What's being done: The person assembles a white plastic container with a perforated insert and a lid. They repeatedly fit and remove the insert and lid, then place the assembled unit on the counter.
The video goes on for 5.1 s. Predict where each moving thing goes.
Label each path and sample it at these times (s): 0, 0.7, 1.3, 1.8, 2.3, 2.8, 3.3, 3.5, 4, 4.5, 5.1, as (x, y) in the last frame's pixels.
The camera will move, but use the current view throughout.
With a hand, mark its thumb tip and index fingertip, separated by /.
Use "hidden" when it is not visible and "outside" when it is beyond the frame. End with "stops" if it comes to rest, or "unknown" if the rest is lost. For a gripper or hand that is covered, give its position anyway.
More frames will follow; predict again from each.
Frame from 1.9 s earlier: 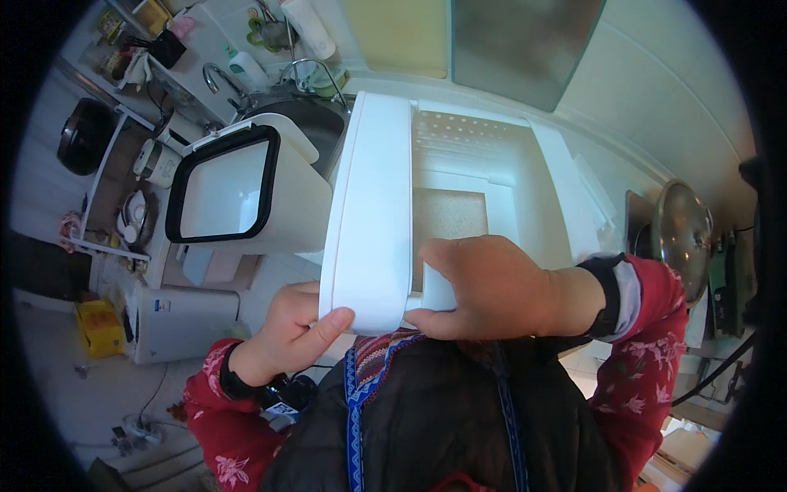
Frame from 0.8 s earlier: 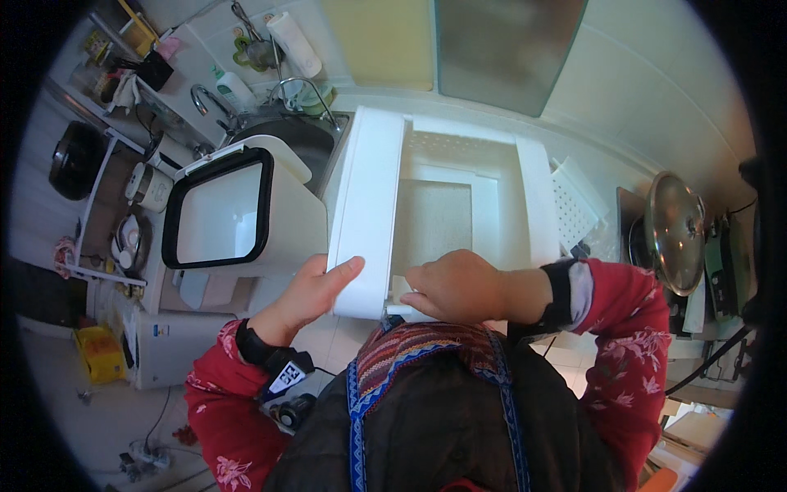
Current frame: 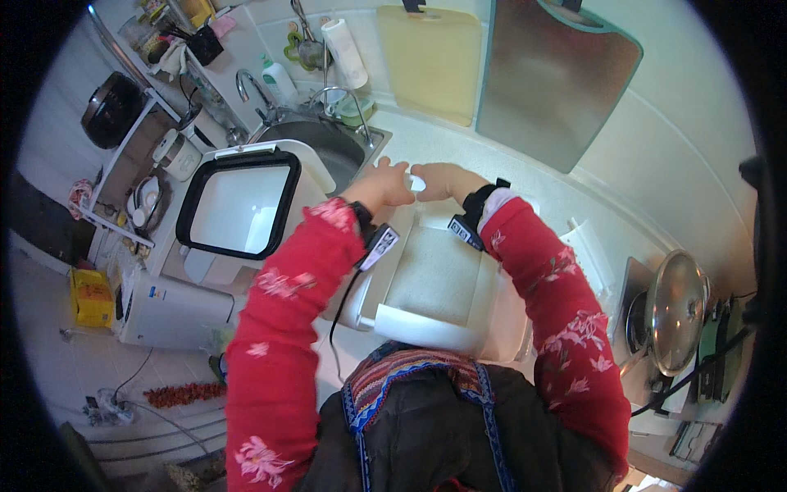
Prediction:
white plastic tray: (369, 277) (377, 259) (351, 250) (423, 227) (398, 243) stops
white plastic base tray: (508, 301) (514, 309) (532, 312) (537, 320) (537, 313) (542, 318) (549, 316) (541, 312) (544, 272) (542, 292) (529, 291)
white perforated panel: (428, 330) (432, 329) (447, 314) (457, 321) (461, 321) (464, 319) (467, 313) (465, 316) (451, 317) (449, 317) (486, 332)
white perforated panel: (443, 212) (457, 210) (502, 210) (489, 207) (492, 207) (495, 212) (496, 206) (497, 205) (496, 212) (503, 216) (533, 186)
white bin with black rim: (250, 207) (250, 207) (250, 207) (250, 207) (250, 207) (218, 222) (258, 197) (261, 193) (271, 192) stops
left hand: (404, 201)/(399, 169) (419, 181)/(416, 170) (374, 181)/(372, 173) (436, 168)/(427, 157) (438, 181)/(419, 152) (262, 230)/(243, 233) (312, 213)/(295, 213) (312, 215)/(291, 199) (378, 288)/(380, 270) (388, 289)/(389, 287) (406, 260)/(407, 259)
right hand: (422, 198)/(418, 179) (437, 186)/(429, 174) (484, 180)/(479, 169) (474, 186)/(475, 172) (477, 189)/(477, 169) (484, 188)/(480, 168) (486, 187)/(482, 164) (486, 191)/(481, 161) (488, 307)/(488, 273) (446, 331)/(475, 314) (515, 361)/(556, 331)

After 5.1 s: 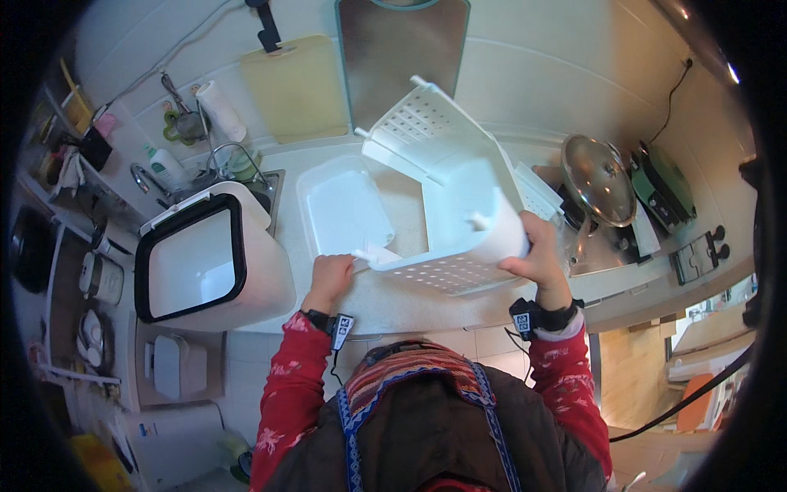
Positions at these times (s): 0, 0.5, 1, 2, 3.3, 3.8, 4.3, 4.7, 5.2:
white plastic base tray: (467, 215) (438, 233) (434, 307) (420, 290) (334, 307) (375, 319) (396, 317) (413, 320) (418, 324)
white perforated panel: (455, 261) (450, 276) (468, 227) (488, 294) (417, 297) (474, 322) (494, 321) (507, 313) (509, 319)
white perforated panel: (427, 135) (419, 137) (441, 137) (508, 192) (391, 207) hidden hidden hidden hidden
left hand: (351, 266)/(351, 266) (355, 224)/(357, 214) (394, 264)/(408, 249) (418, 313)/(426, 258) (348, 307)/(346, 235) (401, 240)/(409, 244) (434, 243)/(429, 255) (449, 246)/(435, 265) (458, 246)/(442, 247)
right hand: (493, 268)/(508, 233) (523, 271)/(506, 235) (547, 251)/(519, 227) (523, 298)/(521, 302) (474, 294)/(469, 284) (526, 282)/(511, 288) (449, 225)/(447, 240) (461, 231)/(463, 248) (467, 238)/(467, 253)

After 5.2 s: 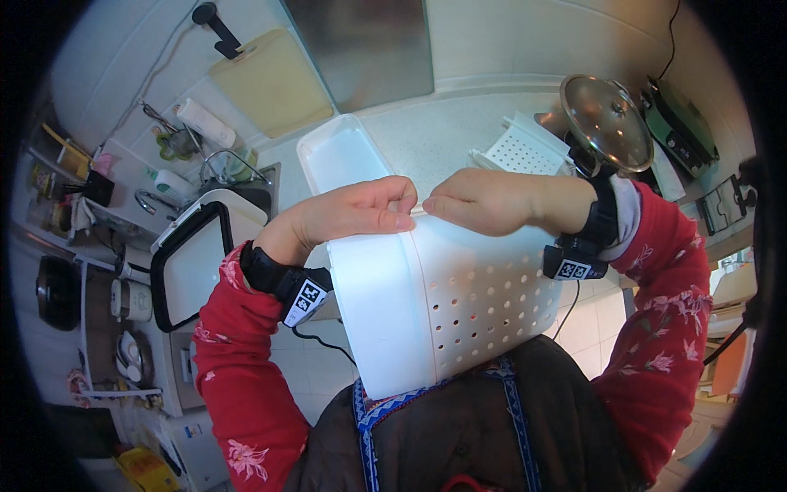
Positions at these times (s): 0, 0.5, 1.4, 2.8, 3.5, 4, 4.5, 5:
white plastic base tray: (381, 307) (374, 305) (323, 222) (303, 161) (319, 217) (324, 213) (325, 214) (327, 230)
white perforated panel: (486, 295) (480, 292) (425, 210) (404, 182) (425, 229) (421, 220) (416, 243) (419, 243)
left hand: (413, 219)/(401, 221) (396, 214)/(388, 217) (235, 173)/(271, 140) (324, 190)/(274, 161) (353, 210)/(377, 145) (363, 176)/(388, 144) (365, 170)/(383, 157) (364, 169)/(378, 163)
right hand: (428, 206)/(441, 222) (425, 207)/(429, 207) (487, 274)/(473, 275) (436, 276)/(430, 274) (474, 332)/(447, 310) (505, 152)/(493, 178) (497, 188)/(522, 217) (499, 172)/(520, 202)

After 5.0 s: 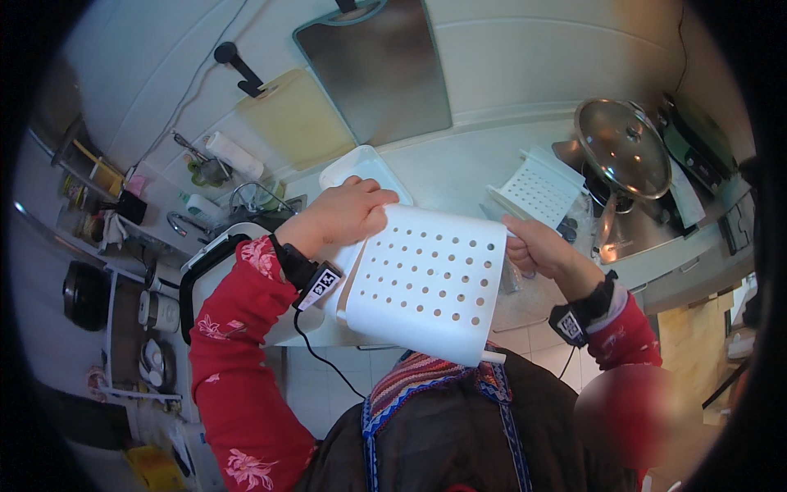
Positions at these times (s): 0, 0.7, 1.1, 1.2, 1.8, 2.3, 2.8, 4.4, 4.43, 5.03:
white plastic base tray: (342, 268) (332, 312) (335, 314) (337, 317) (341, 307) (304, 277) (375, 317) (372, 315) (373, 312) (375, 308)
white perforated panel: (425, 283) (431, 334) (436, 339) (437, 341) (444, 315) (397, 277) (480, 359) (488, 380) stops
white perforated panel: hidden hidden hidden hidden hidden hidden (441, 255) (417, 231) (419, 233) (411, 228)
left hand: (376, 213)/(390, 206) (388, 255)/(390, 266) (395, 259)/(393, 269) (396, 259)/(396, 265) (394, 240)/(402, 233) (332, 209)/(341, 203) (421, 328)/(391, 326) (414, 380)/(398, 377) (416, 376)/(398, 374) (414, 397)/(394, 392)
right hand: (504, 214)/(524, 244) (421, 250)/(438, 265) (434, 264)/(456, 280) (435, 261)/(455, 279) (431, 250)/(440, 253) (381, 207)/(391, 219) (470, 317)/(495, 317) (505, 388)/(535, 374) (505, 393)/(536, 378) (516, 405)/(552, 392)

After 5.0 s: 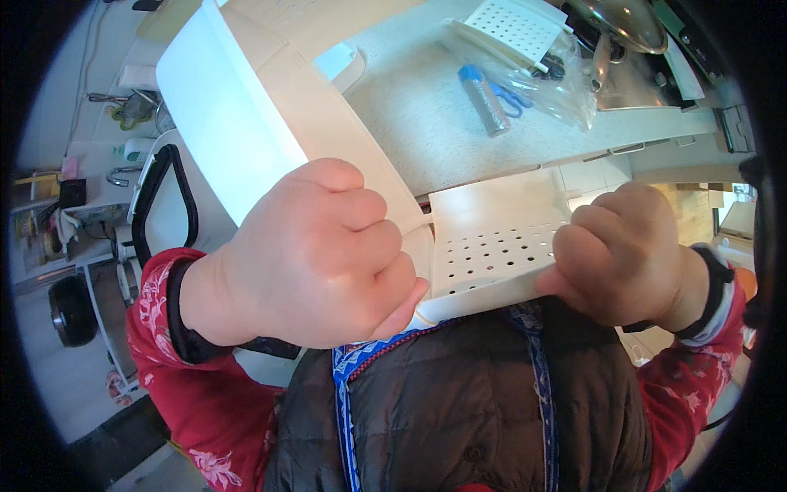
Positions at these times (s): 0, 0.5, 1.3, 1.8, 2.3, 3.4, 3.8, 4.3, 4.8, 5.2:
white plastic base tray: (289, 154) (266, 156) (375, 231) (400, 214) (401, 194) (396, 163) (324, 166) (289, 252) (326, 122) (313, 153)
white perforated panel: (498, 246) (493, 237) (465, 81) (449, 28) (404, 1) outside (449, 50) (430, 38) stops
white perforated panel: (320, 18) outside (344, 37) hidden hidden (318, 66) (221, 72) (231, 87) (323, 15) (373, 56)
left hand: (385, 285)/(349, 285) (377, 277)/(339, 282) (315, 134)/(308, 148) (334, 151)/(311, 156) (279, 127)/(299, 158) (311, 166)/(323, 185) (264, 213)/(266, 222) (201, 225)/(215, 220) (376, 172)/(348, 170) (351, 206)/(341, 198)
right hand: (542, 281)/(592, 259) (532, 273)/(576, 247) (588, 11)/(592, 47) outside outside outside (481, 44)/(487, 49) (303, 53)/(253, 44) outside (386, 35)/(378, 25)

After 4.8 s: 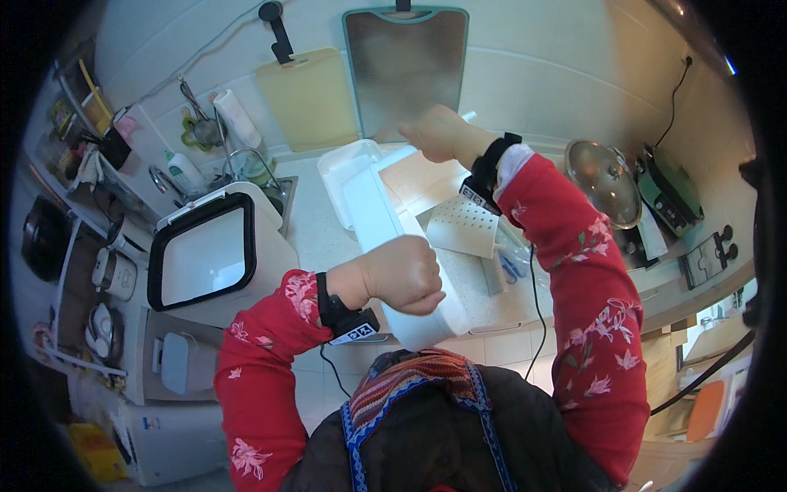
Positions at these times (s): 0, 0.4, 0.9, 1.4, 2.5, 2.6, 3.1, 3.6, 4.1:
white plastic base tray: (400, 252) (374, 270) (375, 291) (367, 289) (340, 281) (339, 278) (337, 277) (366, 234) (335, 243)
white perforated panel: (428, 176) (442, 217) (425, 226) (436, 252) (428, 262) (430, 266) (429, 272) (428, 269) (422, 271)
left hand: (435, 298)/(412, 292) (392, 320)/(386, 311) (374, 230)/(372, 201) (376, 231)/(388, 217) (371, 233)/(381, 220) (369, 233)/(380, 219) (366, 237)/(380, 219) (360, 235)/(377, 203) (326, 299)/(315, 251)
right hand: (424, 144)/(417, 139) (452, 204)/(447, 193) (458, 248)/(454, 221) (472, 254)/(473, 248) (464, 276)/(475, 302) (467, 279)/(477, 306) (469, 285)/(481, 310) (488, 273)/(457, 288) (466, 237)/(443, 234)

